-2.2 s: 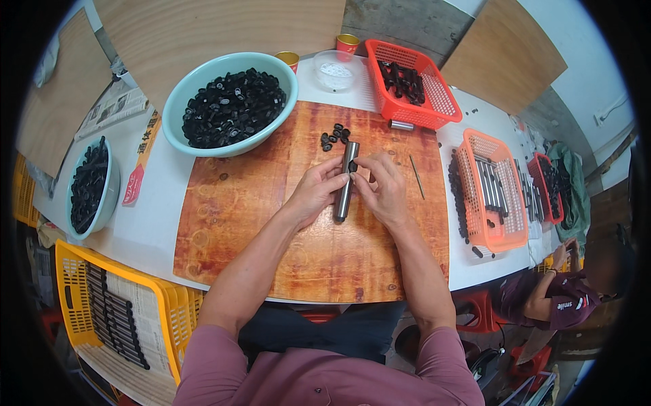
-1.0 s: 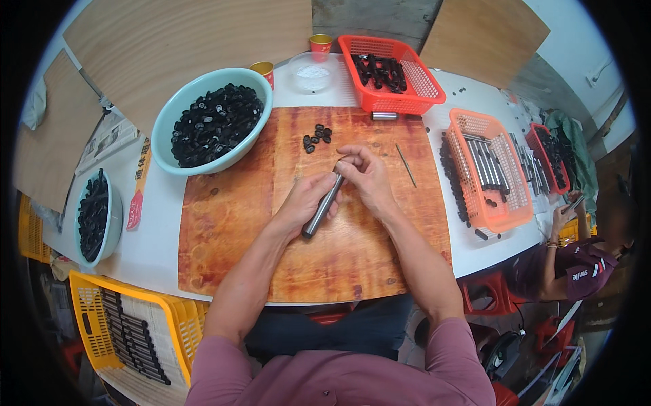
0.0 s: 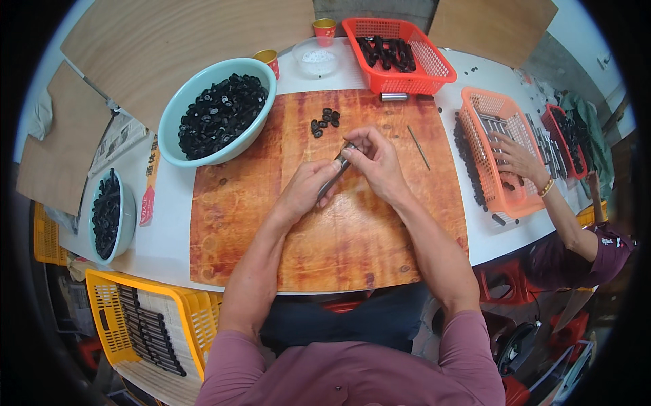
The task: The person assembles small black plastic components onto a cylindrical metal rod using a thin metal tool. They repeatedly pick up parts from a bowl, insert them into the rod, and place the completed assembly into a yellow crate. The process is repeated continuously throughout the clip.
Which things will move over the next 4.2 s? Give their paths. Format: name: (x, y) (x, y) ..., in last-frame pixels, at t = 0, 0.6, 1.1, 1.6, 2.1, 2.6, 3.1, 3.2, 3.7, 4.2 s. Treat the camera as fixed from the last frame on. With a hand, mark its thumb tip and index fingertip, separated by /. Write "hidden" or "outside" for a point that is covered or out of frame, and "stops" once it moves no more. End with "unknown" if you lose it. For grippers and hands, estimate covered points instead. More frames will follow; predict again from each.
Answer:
left hand: (337, 161)/(339, 182) (340, 164)/(344, 176) (341, 168)/(340, 161) (338, 174)/(333, 160) (335, 177)/(331, 161) (337, 179)/(333, 164) (339, 176)/(337, 163) (338, 178)/(336, 165) (340, 182)/(335, 167) (340, 184)/(336, 169)
right hand: (344, 151)/(347, 138) (351, 146)/(351, 134) (355, 141)/(353, 135) (352, 148)/(351, 146) (352, 155)/(348, 147) (355, 161)/(351, 155) (340, 132)/(349, 140) (336, 129)/(346, 134) (340, 133)/(349, 132) (338, 141)/(349, 136)

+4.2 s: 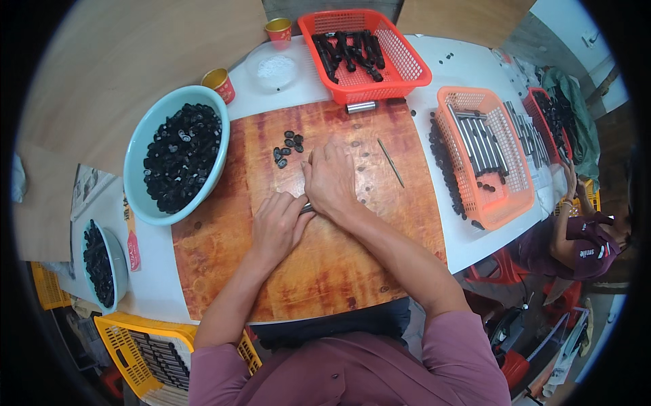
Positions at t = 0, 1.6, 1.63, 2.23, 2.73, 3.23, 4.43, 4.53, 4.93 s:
cylindrical metal rod: (305, 209) (130, 372) (128, 370) (178, 345) (188, 344) (187, 347) (158, 337) (161, 342) (155, 345)
left hand: (312, 214)/(306, 200) (132, 327)/(129, 316) (130, 331)/(127, 322) (188, 337)/(181, 330) (199, 337)/(189, 337) (199, 342)/(192, 345) (163, 326)/(160, 334) (163, 329)/(159, 336) (173, 331)/(161, 330)
right hand: (304, 165)/(315, 156) (336, 126)/(340, 140) (337, 126)/(341, 140) (334, 130)/(343, 142) (332, 128)/(343, 142) (332, 128)/(341, 143) (336, 131)/(348, 143) stops

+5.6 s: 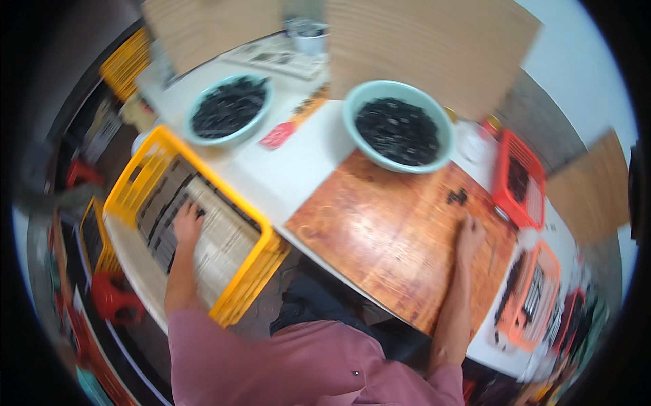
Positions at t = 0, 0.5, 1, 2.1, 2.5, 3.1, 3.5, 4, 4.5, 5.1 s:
cylindrical metal rod: hidden hidden hidden (538, 268) (458, 249) (428, 244) (429, 250) stops
thin metal tool: (492, 257) (492, 257) (492, 257) (492, 257) (492, 257) (490, 255) (487, 258) (470, 263) (463, 261) (458, 261)
left hand: (201, 220)/(196, 205) (210, 166)/(208, 149) (387, 217)/(382, 213) (410, 220)/(404, 219) (441, 236)/(443, 229) (432, 234)/(439, 235) (434, 239)/(439, 242) (437, 246)/(443, 245) (437, 248)/(444, 246) (436, 242)/(444, 242)
right hand: (470, 214)/(469, 229) (460, 212)/(458, 217) (506, 248)/(508, 241) (531, 283)/(528, 268) (454, 269)/(448, 255) (493, 252)/(497, 254) (488, 261)/(489, 259) (477, 263)/(475, 259) (465, 262)/(462, 256) (460, 261)/(458, 256)

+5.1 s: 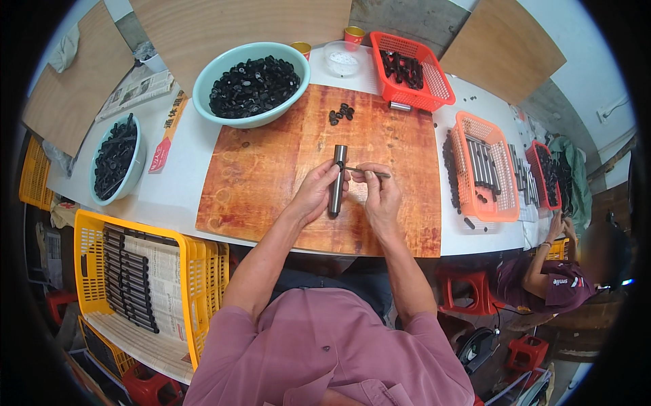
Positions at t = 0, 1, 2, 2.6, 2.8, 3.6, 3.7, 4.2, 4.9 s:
thin metal tool: (367, 172) (371, 170) (419, 165) (418, 176) stops
small black oval plastic part: hidden hidden hidden hidden hidden (360, 143) (361, 142) (361, 144) (342, 162)
left hand: (337, 166)/(347, 162) (338, 165)/(346, 164) (334, 165)/(343, 163) (329, 162)/(339, 156) (327, 160)/(336, 153) (326, 160)/(337, 152) (327, 160)/(337, 151) (328, 160)/(337, 153) (336, 164)/(345, 152)
right hand: (370, 170)/(365, 167) (376, 169)/(370, 166) (419, 166)/(424, 163) (374, 147)/(374, 139) (346, 129)/(348, 122) (365, 138)/(366, 134) (366, 142)/(366, 135) (364, 149)/(366, 142) (350, 168)/(348, 157)

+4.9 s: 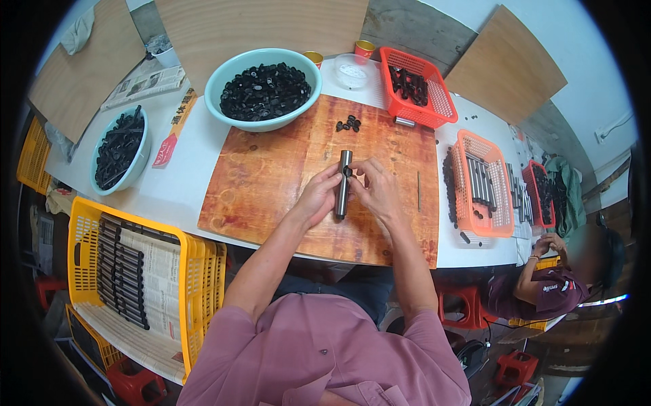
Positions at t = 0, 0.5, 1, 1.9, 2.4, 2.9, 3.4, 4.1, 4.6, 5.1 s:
cylindrical metal rod: (343, 185) (340, 188) (335, 192) (345, 201) (350, 185) (351, 185) (353, 186) (368, 187) (371, 191) (372, 195)
small black oval plastic part: (348, 172) (344, 171) (347, 178) (352, 188) hidden hidden hidden hidden hidden hidden
left hand: (341, 174)/(350, 163) (339, 171)/(348, 166) (337, 168)/(352, 177) (354, 192)/(358, 184) (352, 192)/(360, 176) (354, 193)/(361, 179) (354, 195)/(358, 183) (361, 193)/(356, 189) (363, 196)/(358, 191) (361, 196)/(359, 194)
right hand: (354, 178)/(354, 168) (349, 182)/(348, 169) (363, 174)/(364, 170) (373, 169)/(363, 169) (372, 176)/(368, 172) (372, 185)/(368, 176) (371, 170)/(370, 170) (377, 154)/(379, 157) (379, 158)/(382, 160) (378, 161)/(381, 162)

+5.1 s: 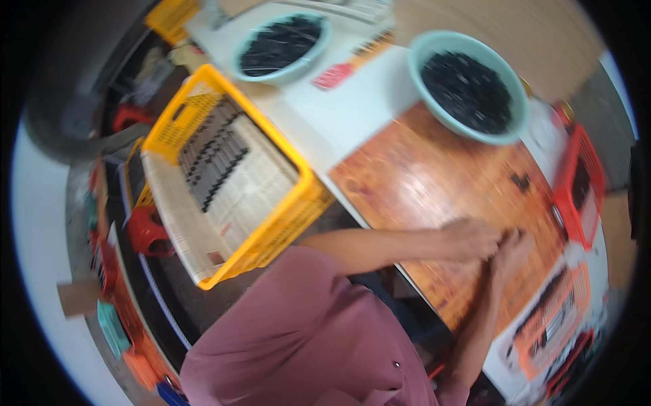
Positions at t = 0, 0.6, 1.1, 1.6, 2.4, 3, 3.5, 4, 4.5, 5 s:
cylindrical metal rod: (488, 259) (479, 255) (475, 252) (478, 243) (471, 243) (347, 71) (228, 150) (243, 141) (244, 137) (246, 135)
left hand: (482, 253)/(481, 251) (476, 257)/(485, 250) (473, 257)/(484, 249) (494, 235)/(495, 241) (484, 237)/(491, 228) (340, 57)/(347, 54) (229, 134)/(229, 146) (242, 128)/(230, 130) (256, 142)/(243, 130) (258, 148)/(248, 132)
right hand: (515, 232)/(516, 234) (509, 231)/(511, 235) (503, 231)/(507, 232) (529, 236)/(521, 237) (523, 230)/(516, 233) stops

